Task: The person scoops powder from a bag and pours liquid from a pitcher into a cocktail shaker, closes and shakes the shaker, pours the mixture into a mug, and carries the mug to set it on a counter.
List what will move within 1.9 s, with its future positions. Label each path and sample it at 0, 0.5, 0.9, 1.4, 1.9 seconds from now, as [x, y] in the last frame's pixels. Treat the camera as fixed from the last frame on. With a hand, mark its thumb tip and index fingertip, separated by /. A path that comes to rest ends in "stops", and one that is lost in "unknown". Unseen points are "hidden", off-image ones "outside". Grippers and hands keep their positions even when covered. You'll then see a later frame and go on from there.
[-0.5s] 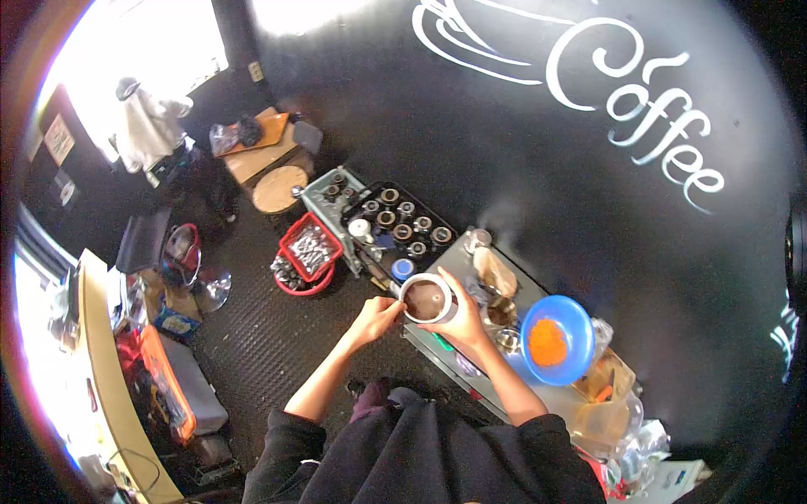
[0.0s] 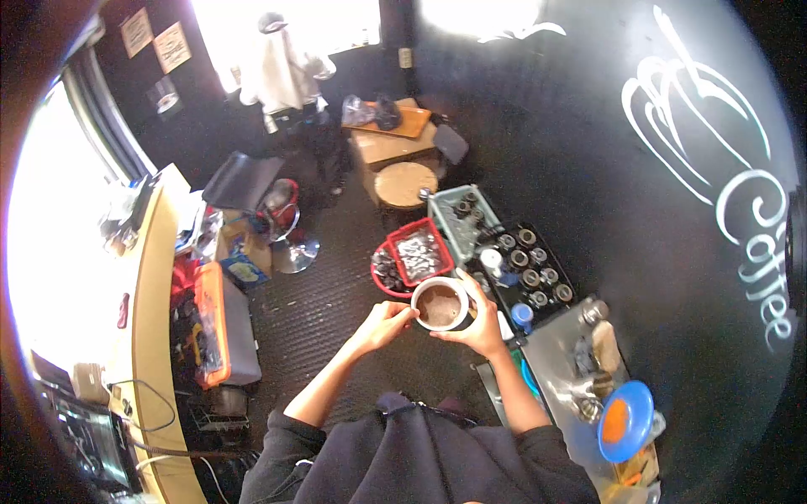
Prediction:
dark mug with white interior: [440, 305] [283, 245] [204, 227] [136, 257] [112, 272]
left hand: [417, 311]/[406, 328] [270, 260]/[271, 278] [195, 247]/[199, 256] [132, 275]/[137, 280] [111, 289]/[115, 289]
right hand: [434, 334]/[461, 272] [285, 267]/[286, 215] [209, 239]/[200, 205] [138, 264]/[131, 241] [113, 276]/[106, 261]

